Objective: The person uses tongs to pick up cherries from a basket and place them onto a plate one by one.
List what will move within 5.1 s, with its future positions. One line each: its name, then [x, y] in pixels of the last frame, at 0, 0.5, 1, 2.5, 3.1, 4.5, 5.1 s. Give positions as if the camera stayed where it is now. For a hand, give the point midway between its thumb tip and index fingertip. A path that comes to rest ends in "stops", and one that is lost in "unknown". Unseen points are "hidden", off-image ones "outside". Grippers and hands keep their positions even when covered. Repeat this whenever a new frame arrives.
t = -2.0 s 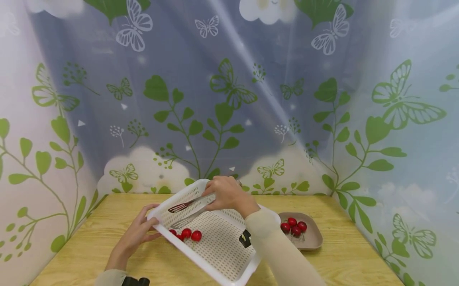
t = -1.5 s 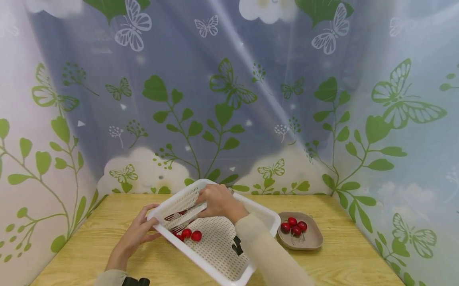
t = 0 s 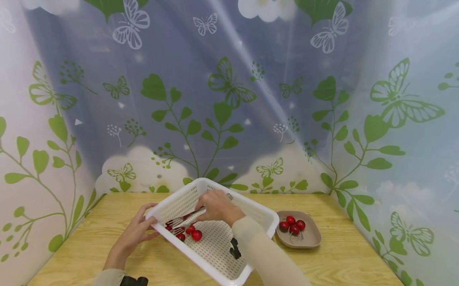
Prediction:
metal tongs: [194, 214] [198, 213] [194, 210] [195, 215] [197, 210] [233, 191] [265, 194]
red cherry: [169, 228] [169, 228] [169, 228] [169, 228] [172, 223] [202, 194] [233, 193]
right hand: [198, 212] [201, 211] [198, 207] [198, 213] [200, 208] [239, 189] [269, 191]

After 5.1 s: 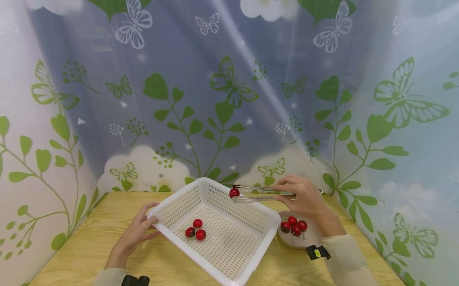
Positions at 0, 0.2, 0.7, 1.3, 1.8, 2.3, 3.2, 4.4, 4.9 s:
metal tongs: [267, 194] [278, 195] [310, 205] [324, 223] [320, 228] [320, 228] [312, 208] [272, 195] [252, 192]
red cherry: [235, 193] [244, 195] [274, 202] [291, 220] [289, 225] [287, 229] [286, 234] stops
right hand: [271, 191] [279, 193] [309, 203] [323, 220] [316, 226] [316, 225] [307, 209] [270, 193] [254, 189]

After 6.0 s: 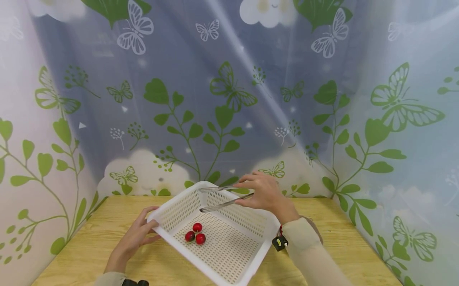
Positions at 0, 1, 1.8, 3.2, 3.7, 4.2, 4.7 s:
metal tongs: [232, 195] [220, 198] [214, 205] [223, 208] [223, 210] [220, 201] [222, 198]
red cherry: [197, 228] [197, 228] [197, 228] [205, 221] [207, 220] [201, 213] [201, 208]
right hand: [234, 192] [223, 195] [218, 201] [225, 206] [226, 208] [224, 199] [226, 196]

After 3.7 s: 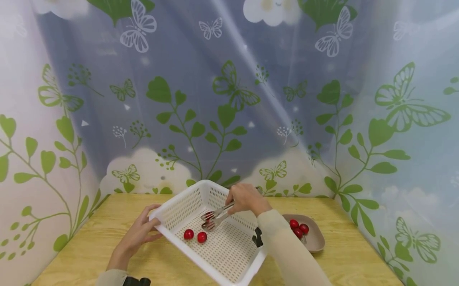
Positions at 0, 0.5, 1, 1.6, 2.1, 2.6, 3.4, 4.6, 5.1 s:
metal tongs: [224, 209] [222, 200] [224, 198] [235, 196] [248, 195] [262, 200] [279, 204] [331, 219] [340, 228]
red cherry: [209, 218] [203, 212] [203, 207] [211, 201] [221, 199] [234, 203] [250, 207] [298, 218] [309, 226]
right hand: [228, 207] [225, 198] [228, 195] [239, 193] [250, 193] [261, 198] [279, 203] [327, 217] [337, 226]

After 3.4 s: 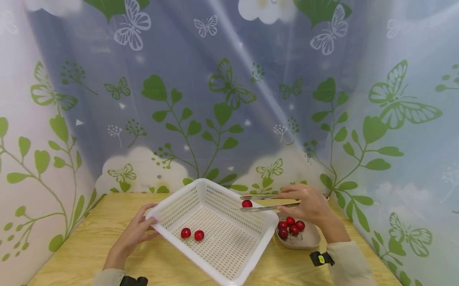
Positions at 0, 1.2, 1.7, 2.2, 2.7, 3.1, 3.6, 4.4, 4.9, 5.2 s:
metal tongs: [275, 202] [326, 215] [335, 225] [335, 228] [331, 228] [328, 218] [311, 202] [265, 194] [243, 193] [233, 195]
red cherry: [247, 205] [294, 215] [305, 223] [306, 227] [303, 230] stops
right hand: [275, 200] [323, 214] [332, 223] [331, 226] [328, 226] [323, 217] [303, 201] [266, 191] [247, 189] [237, 191]

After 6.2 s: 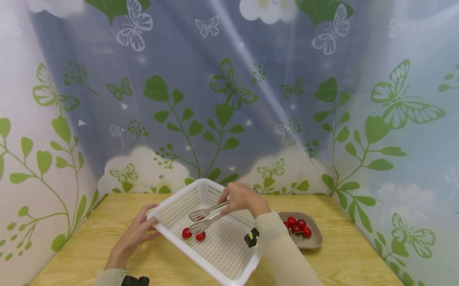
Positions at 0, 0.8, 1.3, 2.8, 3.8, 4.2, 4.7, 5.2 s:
metal tongs: [216, 212] [217, 219] [218, 216] [248, 204] [279, 209] [284, 212] [295, 213] [308, 210]
red cherry: [200, 235] [200, 233] [202, 227] [221, 208] [249, 211] [253, 213] [263, 212] [275, 210]
right hand: [221, 207] [221, 215] [224, 211] [249, 200] [276, 207] [281, 210] [291, 210] [303, 208]

